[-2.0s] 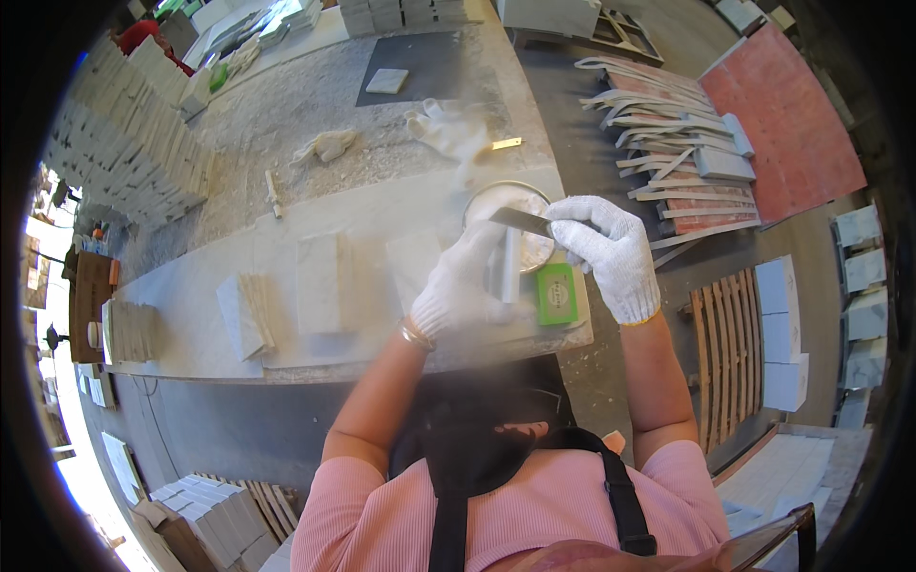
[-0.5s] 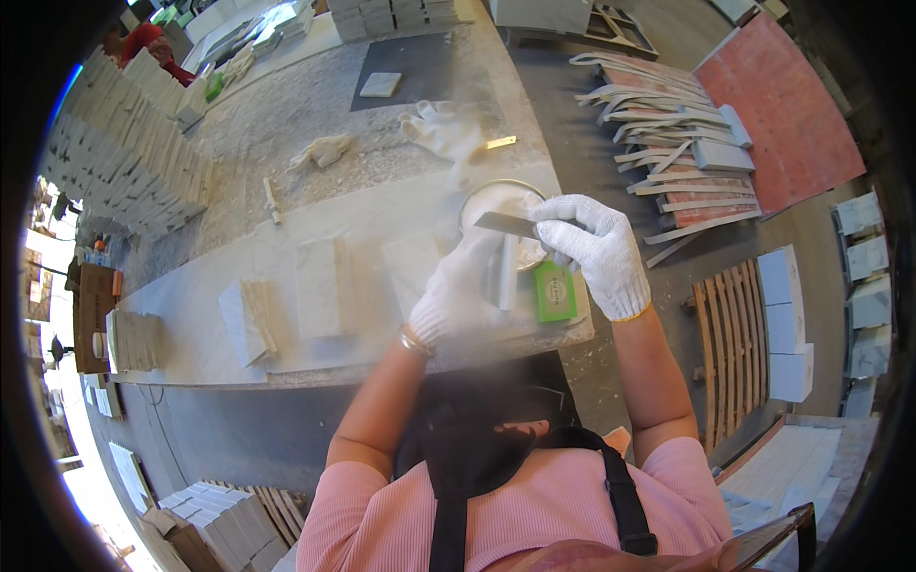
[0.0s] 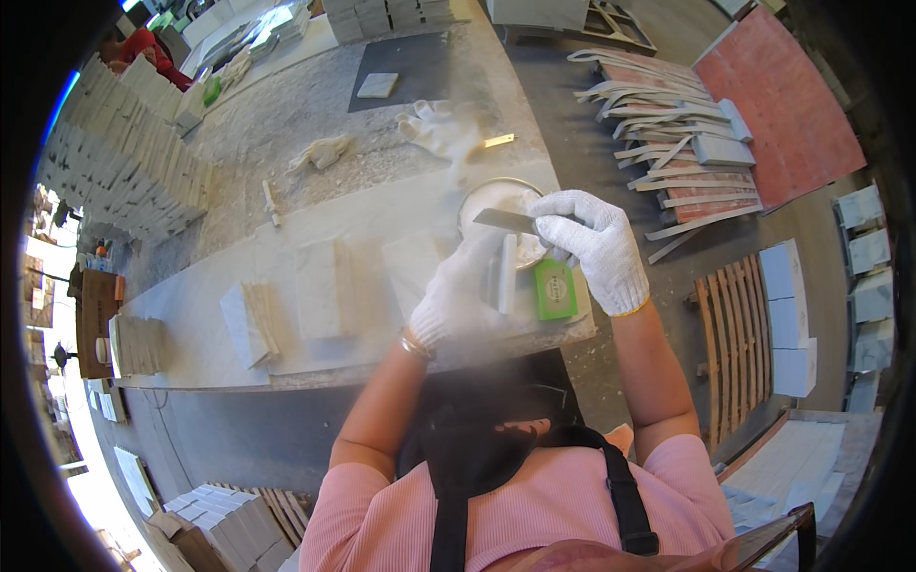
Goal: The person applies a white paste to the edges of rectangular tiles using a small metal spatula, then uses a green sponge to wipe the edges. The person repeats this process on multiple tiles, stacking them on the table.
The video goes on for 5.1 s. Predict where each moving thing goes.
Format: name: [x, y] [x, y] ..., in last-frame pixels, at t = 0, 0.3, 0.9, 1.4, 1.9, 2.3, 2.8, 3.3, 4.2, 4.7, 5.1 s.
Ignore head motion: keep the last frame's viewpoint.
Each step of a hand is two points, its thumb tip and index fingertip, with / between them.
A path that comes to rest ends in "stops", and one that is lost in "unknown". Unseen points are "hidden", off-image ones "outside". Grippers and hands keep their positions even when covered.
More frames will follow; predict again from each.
white rectangular marble tile: [507, 273] [497, 277] [467, 281] [471, 277] [494, 288] [503, 291] stops
flat metal spatula blade: [507, 220] [539, 207] [529, 252] stops
small white squeeze bottle: [458, 170] [458, 170] [458, 170] [464, 152] [560, 234] [574, 259] [576, 258] [575, 260] [574, 257] stops
left hand: [530, 314]/[510, 234] [518, 318]/[495, 234] [497, 323]/[470, 240] [498, 321]/[472, 231] [519, 328]/[494, 244] [519, 324]/[505, 253] [526, 325]/[515, 257] [530, 326]/[519, 259] [528, 328]/[516, 258] stops
right hand: [544, 223]/[534, 210] [567, 208]/[564, 196] [504, 181]/[505, 154] [473, 163]/[473, 145] [576, 252]/[561, 217] [587, 275]/[572, 243] [587, 278]/[574, 241] [588, 277]/[573, 243] [586, 275]/[573, 241] stops

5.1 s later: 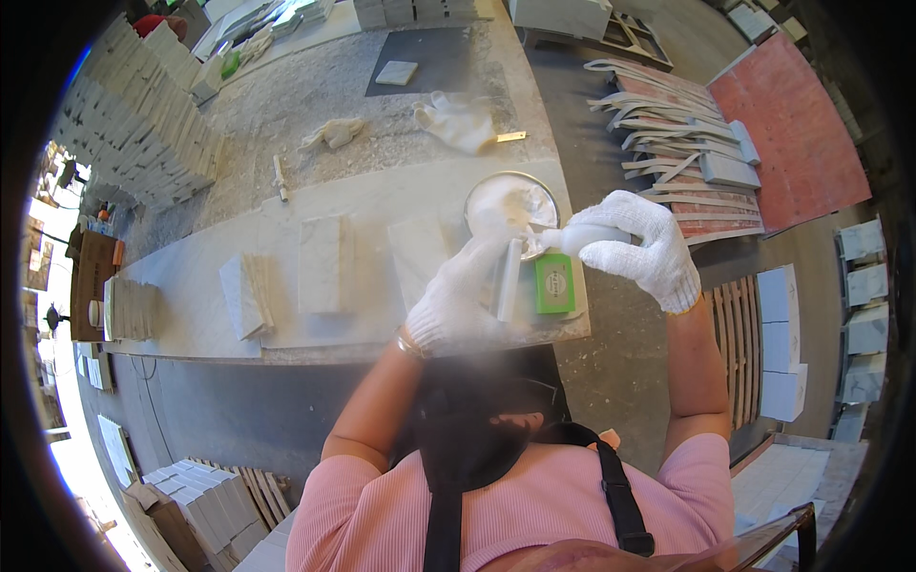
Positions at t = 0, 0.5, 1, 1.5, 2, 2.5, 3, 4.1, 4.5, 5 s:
white rectangular marble tile: [510, 280] [493, 281] [472, 277] [481, 285] [481, 275] [481, 268] stops
flat metal spatula blade: [535, 249] [535, 249] [535, 249] [535, 249] [551, 222] [554, 210] [550, 190] [545, 186] [533, 210] [535, 208]
small white squeeze bottle: [581, 239] [532, 158] [470, 157] [463, 164] stops
left hand: [525, 320]/[518, 244] [507, 334]/[503, 249] [467, 283]/[490, 250] [482, 278]/[481, 262] [485, 262]/[478, 247] [485, 248]/[481, 238] [488, 239]/[487, 231] [486, 236]/[485, 230] stops
right hand: [590, 260]/[576, 229] [533, 171]/[532, 145] [466, 180]/[469, 165] [517, 173]/[520, 160] [544, 231]/[544, 220] [558, 220]/[553, 216] [560, 207]/[551, 193] [563, 207]/[556, 192] [553, 223]/[544, 213] [560, 218]/[551, 208]

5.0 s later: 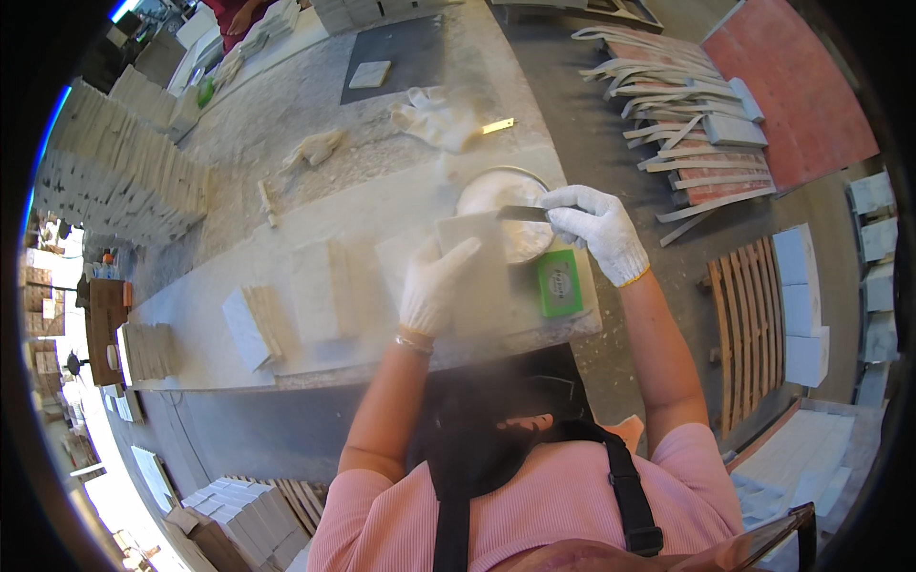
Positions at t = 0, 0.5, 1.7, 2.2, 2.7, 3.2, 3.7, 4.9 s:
flat metal spatula blade: [524, 213] [539, 213] hidden hidden hidden hidden [549, 214] [543, 199]
small white squeeze bottle: [447, 166] [447, 166] [548, 208] [546, 210] [544, 209] [543, 209] [477, 147] [441, 173]
right hand: [557, 214]/[546, 203] [537, 200]/[544, 184] [552, 218]/[548, 193] [553, 222]/[546, 203] [548, 226]/[546, 200] [549, 224]/[543, 199] [484, 170]/[473, 142] [547, 204]/[545, 194]

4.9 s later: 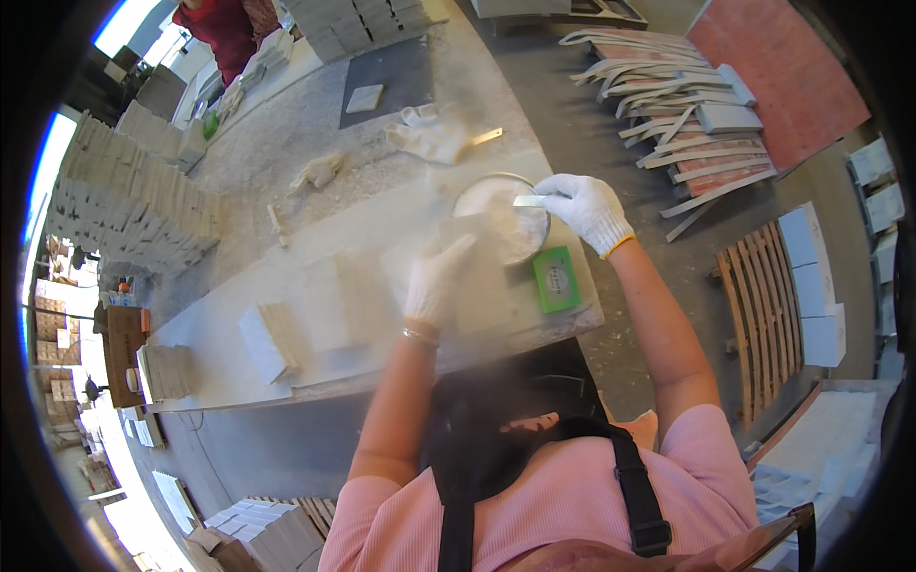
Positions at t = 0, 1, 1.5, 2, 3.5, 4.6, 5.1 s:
white rectangular marble tile: [477, 272] [484, 265] [480, 236] [474, 311] [476, 313] [459, 281] [455, 294]
flat metal spatula blade: [532, 200] [531, 203] [553, 208] [609, 202] [586, 201] [616, 285] [556, 296]
left hand: [468, 240]/[472, 237] [482, 232]/[482, 225] [495, 221]/[481, 208] [482, 284]/[486, 265] [485, 281]/[484, 266] [468, 285]/[452, 257] [464, 316]/[450, 275]
right hand: [539, 205]/[537, 196] [557, 208]/[550, 189] [582, 220]/[582, 194] [623, 214]/[618, 213] [604, 210]/[600, 209] [622, 291]/[615, 281] [580, 295]/[575, 286]

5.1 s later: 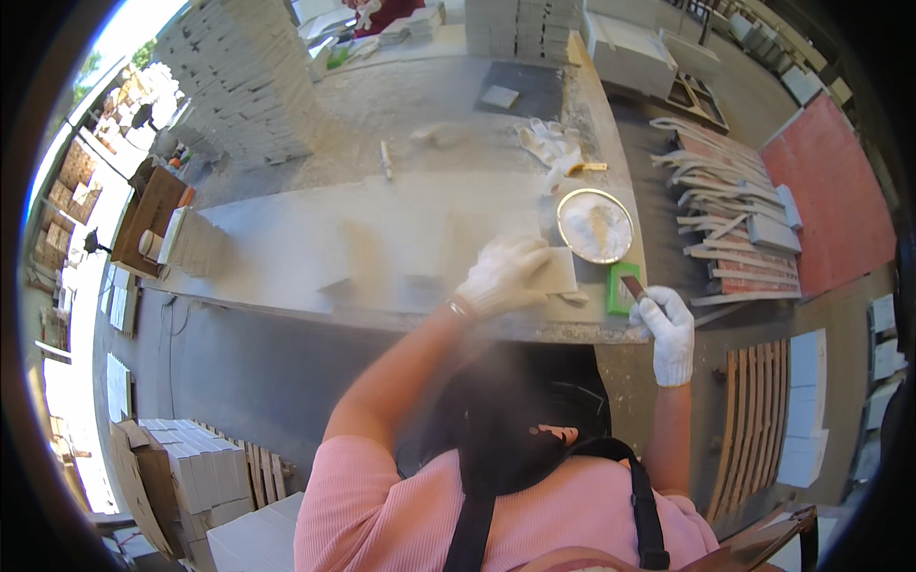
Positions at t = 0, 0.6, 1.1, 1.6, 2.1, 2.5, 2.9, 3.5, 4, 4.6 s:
flat metal spatula blade: [634, 289] [565, 266] [562, 258] [564, 278] [567, 267] [707, 65] [589, 241] [588, 244] [553, 219] [629, 230]
left hand: [541, 294]/[544, 254] [535, 299]/[535, 240] [534, 300]/[536, 244] [539, 297]/[536, 246] [539, 295]/[539, 246] [538, 293]/[537, 243] [538, 289]/[539, 243] [543, 278]/[541, 240] [545, 295]/[541, 252] [542, 317]/[543, 265]
right hand: [646, 300]/[642, 294] [581, 278]/[575, 259] [580, 271]/[569, 255] [582, 286]/[575, 271] [584, 277]/[576, 258] [714, 123]/[712, 80] [602, 255]/[598, 235] [599, 266]/[599, 234] [568, 234]/[565, 214] [638, 243]/[636, 230]

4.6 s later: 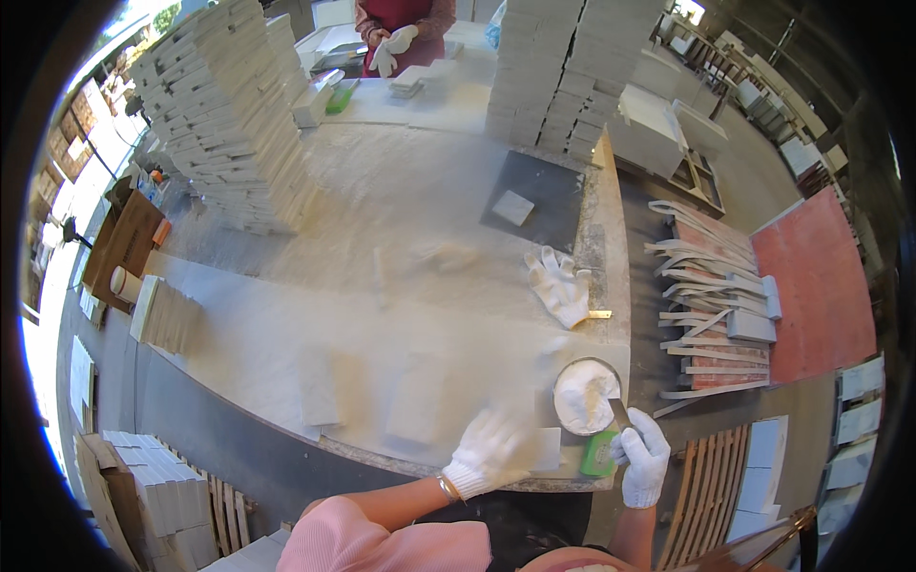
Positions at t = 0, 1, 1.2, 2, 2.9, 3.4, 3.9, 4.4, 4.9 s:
flat metal spatula blade: [620, 415] hidden hidden hidden hidden [553, 441] [554, 441] [570, 432] [544, 461]
left hand: [521, 470]/[530, 427] outside outside outside [517, 458]/[521, 406] [515, 456]/[522, 409] [515, 456]/[521, 410] [514, 458]/[520, 408] [511, 450]/[522, 413]
right hand: [625, 433]/[626, 413] [638, 512]/[646, 486] [630, 504]/[639, 478] [601, 475]/[609, 447] [569, 432]/[568, 413] [566, 455]/[563, 438] [561, 460]/[562, 443] [576, 451]/[577, 434] [555, 480]/[557, 460]

